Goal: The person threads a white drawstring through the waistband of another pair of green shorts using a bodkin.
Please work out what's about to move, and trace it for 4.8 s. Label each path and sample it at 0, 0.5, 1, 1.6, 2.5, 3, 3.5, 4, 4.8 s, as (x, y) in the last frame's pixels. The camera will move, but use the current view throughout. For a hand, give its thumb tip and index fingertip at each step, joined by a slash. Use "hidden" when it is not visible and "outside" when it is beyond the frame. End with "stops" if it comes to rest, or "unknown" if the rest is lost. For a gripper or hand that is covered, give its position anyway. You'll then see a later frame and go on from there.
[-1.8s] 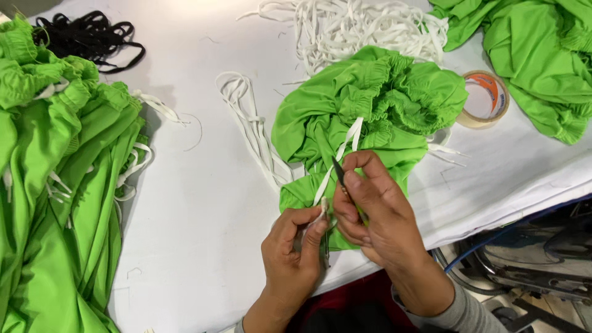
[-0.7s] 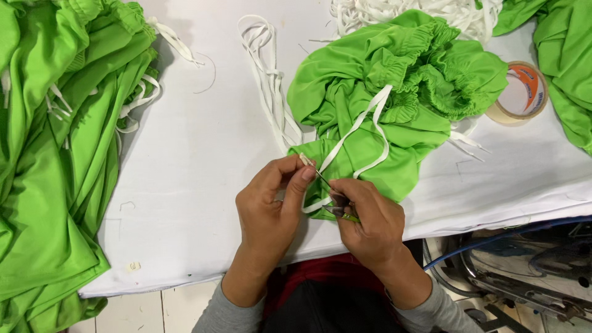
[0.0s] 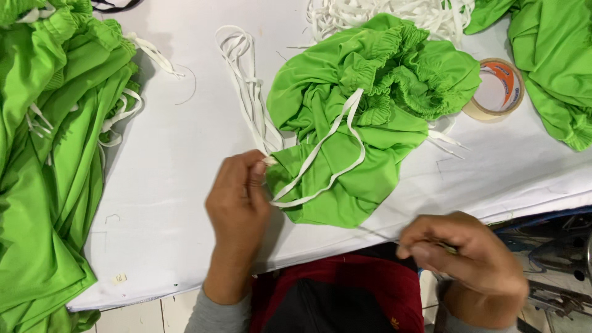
white drawstring: (333, 132) (336, 135) (329, 141) (326, 171) (316, 149) (323, 178) (335, 183) (335, 147) (324, 152)
metal bodkin: (381, 235) (518, 121) (509, 143) stops
orange and green thread snips: (446, 247) (554, 136) (381, 210) (461, 137) stops
left hand: (266, 176)/(273, 172) (302, 194)/(308, 187) (324, 217)/(337, 226) (309, 319)/(314, 315) (273, 258)/(285, 263) (248, 218)/(257, 222) (233, 207)/(240, 204) (217, 211)/(224, 206) (232, 214)/(232, 211)
right hand: (416, 241)/(406, 247) (510, 132)/(543, 119) (353, 192)/(350, 191) (440, 148)/(472, 108) (264, 210)/(260, 208) (318, 242)/(306, 234) (323, 266)/(319, 266) (279, 201)/(270, 198) (250, 206)/(255, 205)

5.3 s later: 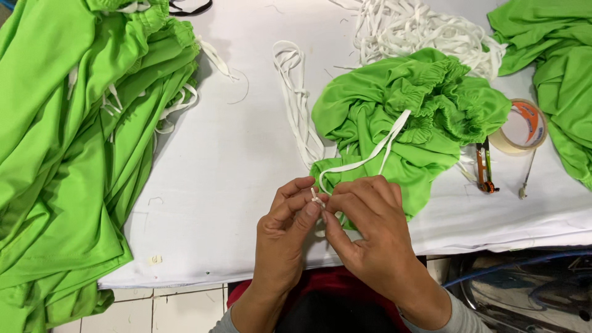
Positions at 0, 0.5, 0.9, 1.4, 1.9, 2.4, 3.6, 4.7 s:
white drawstring: (377, 153) (387, 153) (388, 154) (380, 159) (387, 160) (389, 158) (395, 178) (374, 193)
left hand: (317, 210)/(323, 201) (340, 214)/(341, 208) (349, 217)/(351, 214) (334, 214)/(339, 214) (342, 219)/(346, 209) (343, 219)/(347, 213) (377, 239)/(359, 203) (358, 174)/(367, 180)
right hand: (324, 212)/(325, 212) (366, 215)/(368, 200) (366, 214)/(364, 204) (416, 264)/(421, 266) (409, 246)/(400, 244) (427, 238)/(419, 240) (395, 228)/(391, 220) (370, 179)/(377, 174)

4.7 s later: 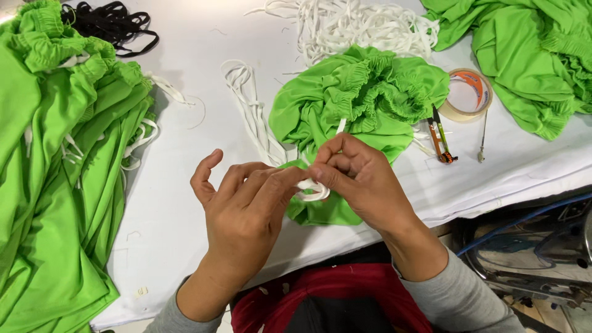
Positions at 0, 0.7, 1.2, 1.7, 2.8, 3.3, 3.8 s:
green shorts: (356, 111) (356, 111) (356, 111) (356, 111) (366, 46) (152, 122) outside
white drawstring: (314, 188) (332, 164) (340, 160) (306, 175) (249, 43) hidden hidden
left hand: (292, 173)/(300, 177) (320, 171)/(321, 154) (337, 174)/(337, 155) (248, 169)/(249, 167) outside (163, 247)/outside outside
right hand: (312, 175)/(319, 169) (346, 170)/(341, 159) (343, 163)/(347, 146) (325, 180)/(324, 177) outside outside unknown

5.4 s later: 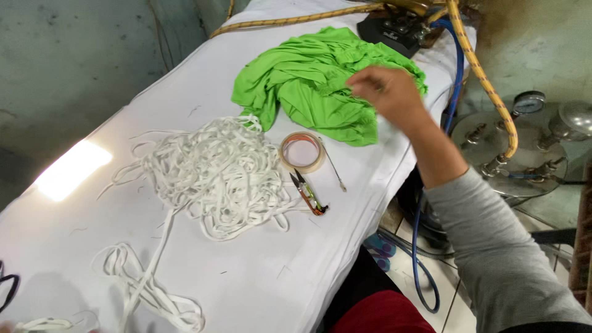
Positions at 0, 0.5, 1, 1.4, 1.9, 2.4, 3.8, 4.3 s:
metal bodkin: (333, 166) (333, 166) (333, 166) (333, 166) (331, 167) (334, 171) (196, 305) (219, 294)
white drawstring: (153, 264) (153, 264) (153, 264) (153, 264) (140, 275) (190, 252) (197, 259) (213, 255)
left hand: (144, 312)/(123, 286) (360, 299)/(361, 273) (307, 323)/(308, 299) (138, 315)/(144, 309) (129, 302)/(132, 298) (185, 284)/(190, 281) (207, 293)/(207, 289) (225, 294)/(239, 305)
right hand: (351, 93)/(345, 90) (343, 202)/(337, 198) (349, 202)/(342, 200) (344, 181)/(347, 176) (341, 182)/(345, 170) (353, 185)/(349, 162) (239, 305)/(230, 288) (225, 285)/(222, 285)

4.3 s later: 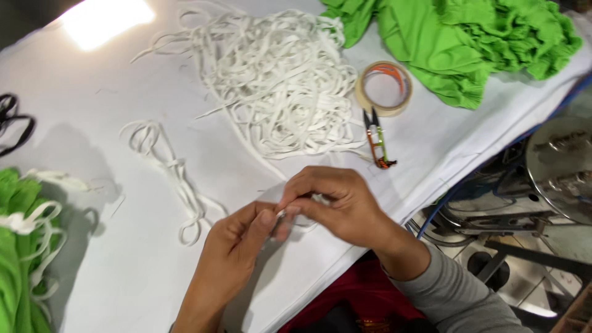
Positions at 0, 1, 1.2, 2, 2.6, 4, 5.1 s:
metal bodkin: (278, 217) (221, 199) (210, 196) (262, 195) (242, 195) (249, 231) (233, 242)
roll of masking tape: (384, 88) (356, 109) (272, 203) (286, 234) (283, 212) (283, 230) (281, 257)
white drawstring: (273, 171) (142, 122) (99, 147) (105, 160) (100, 148) (106, 147) (105, 145)
left hand: (274, 217)/(283, 233) (180, 216)/(199, 211) (207, 209)/(223, 195) (262, 199)/(271, 205) (242, 203)/(248, 208) (255, 236)/(264, 250) (254, 243)/(247, 235)
right hand: (287, 210)/(283, 209) (381, 147)/(374, 122) (302, 235)/(291, 216) (282, 222)/(279, 218) (292, 212)/(292, 207) (269, 231)/(258, 196) (265, 230)/(271, 228)

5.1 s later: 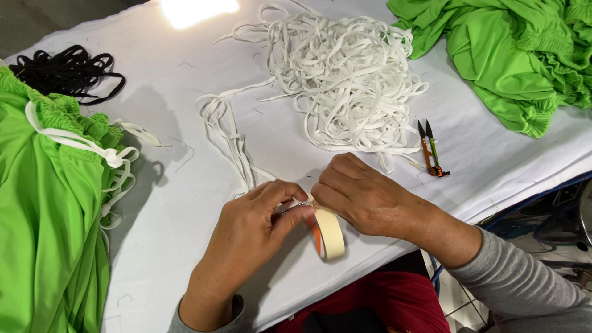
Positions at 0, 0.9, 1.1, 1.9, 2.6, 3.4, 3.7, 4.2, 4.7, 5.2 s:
metal bodkin: (294, 205) (286, 198) (291, 199) (287, 203) (263, 170) (358, 219) (586, 193) outside outside outside
orange and green thread snips: (430, 149) (435, 139) (435, 150) (349, 185) (338, 185) (381, 181) stops
roll of masking tape: (327, 233) (317, 203) (318, 204) (316, 207) (348, 154) stops
white drawstring: (208, 100) (217, 107) (216, 108) (206, 107) (196, 111) (287, 109) (380, 207) (477, 162) (499, 163) outside
green shorts: (513, 56) (513, 56) (513, 56) (513, 56) (513, 56) (513, 56) (513, 56) (513, 56) (545, 55) outside
left hand: (308, 213)/(301, 206) (305, 205)/(304, 194) (308, 205)/(308, 194) (306, 206)/(304, 196) (257, 172)/(266, 170) (338, 223)/(354, 210) (290, 216)/(284, 213) (510, 90)/(508, 70) (579, 15)/outside outside
right hand: (321, 202)/(324, 204) (445, 145)/(434, 126) (426, 142)/(404, 131) (328, 207)/(332, 201) (332, 201)/(338, 182) (369, 237)/(358, 220) outside outside outside outside

